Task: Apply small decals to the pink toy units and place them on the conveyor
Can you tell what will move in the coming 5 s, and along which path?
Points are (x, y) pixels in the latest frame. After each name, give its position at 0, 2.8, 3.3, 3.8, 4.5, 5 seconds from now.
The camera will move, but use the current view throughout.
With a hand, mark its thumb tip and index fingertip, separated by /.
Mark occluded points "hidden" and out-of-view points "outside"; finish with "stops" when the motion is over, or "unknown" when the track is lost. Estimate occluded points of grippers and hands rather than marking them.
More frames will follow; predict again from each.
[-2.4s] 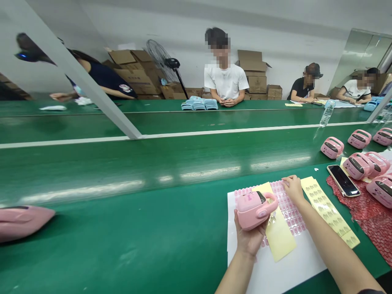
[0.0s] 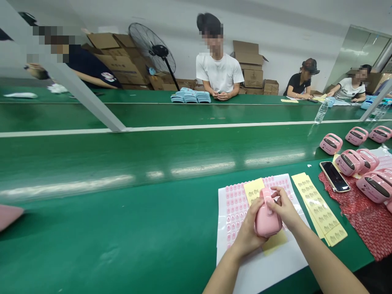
pink toy unit with handle: (268, 216) (282, 149) stops
partly used yellow decal sheet: (263, 212) (263, 212) (266, 221) (271, 219) (262, 225) (261, 228)
right hand: (268, 199)/(270, 189) (323, 172)/(334, 168) (267, 191)/(264, 186) (273, 190)/(272, 186) (266, 199)/(265, 190) (262, 207)/(262, 189)

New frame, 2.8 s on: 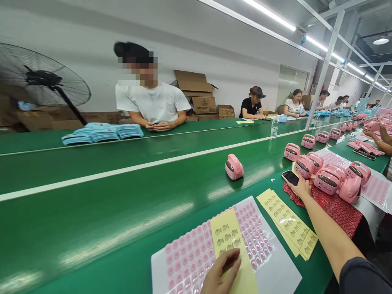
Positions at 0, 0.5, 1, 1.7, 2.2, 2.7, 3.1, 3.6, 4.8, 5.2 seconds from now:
partly used yellow decal sheet: (232, 255) (233, 268) (242, 263) (229, 282) (227, 290) outside outside outside outside outside
right hand: (290, 182)/(298, 175) (235, 229)/(230, 224) (241, 225)/(240, 220) (231, 241)/(231, 229) (228, 255)/(227, 229) (232, 249)/(228, 237) (232, 252)/(228, 238) (231, 252)/(229, 251) stops

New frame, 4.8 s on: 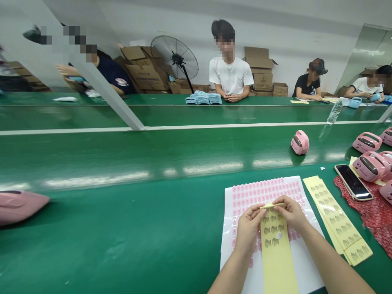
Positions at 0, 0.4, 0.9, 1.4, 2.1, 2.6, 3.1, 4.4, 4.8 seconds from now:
partly used yellow decal sheet: (276, 247) (276, 248) (275, 249) (269, 251) (273, 252) (271, 254) (271, 254) (277, 250) (272, 250)
left hand: (268, 210)/(264, 206) (268, 209)/(263, 206) (268, 208)/(264, 209) (265, 206)/(261, 211) (272, 212)/(267, 209) (271, 212)/(268, 211) (272, 211)/(269, 213) (268, 207)/(262, 218) (269, 208)/(267, 211)
right hand: (273, 207)/(272, 207) (273, 207)/(272, 206) (273, 207)/(273, 207) (270, 215)/(270, 207) (272, 212)/(275, 214) (271, 213)/(274, 215) (270, 212)/(272, 214) (271, 209)/(270, 206) (270, 210)/(274, 209)

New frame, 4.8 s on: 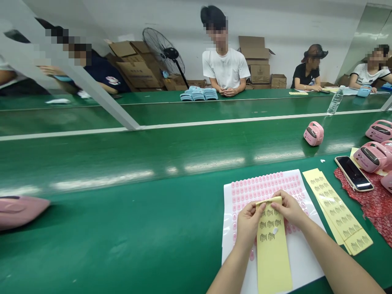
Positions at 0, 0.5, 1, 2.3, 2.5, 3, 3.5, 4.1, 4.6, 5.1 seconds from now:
left hand: (268, 203)/(266, 205) (268, 204)/(267, 208) (269, 203)/(266, 212) (267, 202)/(264, 206) (269, 203)/(257, 190) (268, 203)/(249, 189) (267, 203)/(251, 190) (270, 205)/(265, 194) (269, 204)/(268, 204) (266, 202)/(270, 211)
right hand: (270, 204)/(273, 203) (270, 202)/(273, 205) (270, 201)/(275, 206) (269, 203)/(270, 204) (269, 203)/(267, 198) (267, 204)/(274, 182) (268, 205)/(269, 189) (268, 205)/(269, 197) (267, 207)/(269, 202) (268, 202)/(270, 203)

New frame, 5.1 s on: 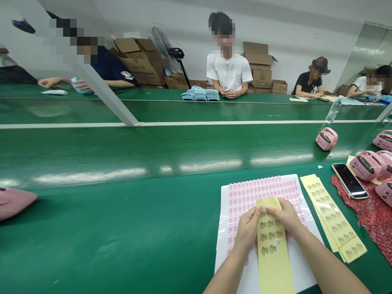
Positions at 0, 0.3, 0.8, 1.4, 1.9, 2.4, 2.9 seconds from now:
left hand: (264, 206)/(267, 215) (263, 204)/(264, 218) (268, 207)/(266, 205) (260, 203)/(263, 202) (263, 205)/(262, 199) (264, 207)/(264, 201) (266, 207)/(262, 207)
right hand: (265, 206)/(267, 207) (272, 197)/(273, 210) (272, 197)/(273, 211) (270, 200)/(271, 211) (274, 195)/(275, 206) (272, 198)/(272, 206) (268, 203)/(269, 205)

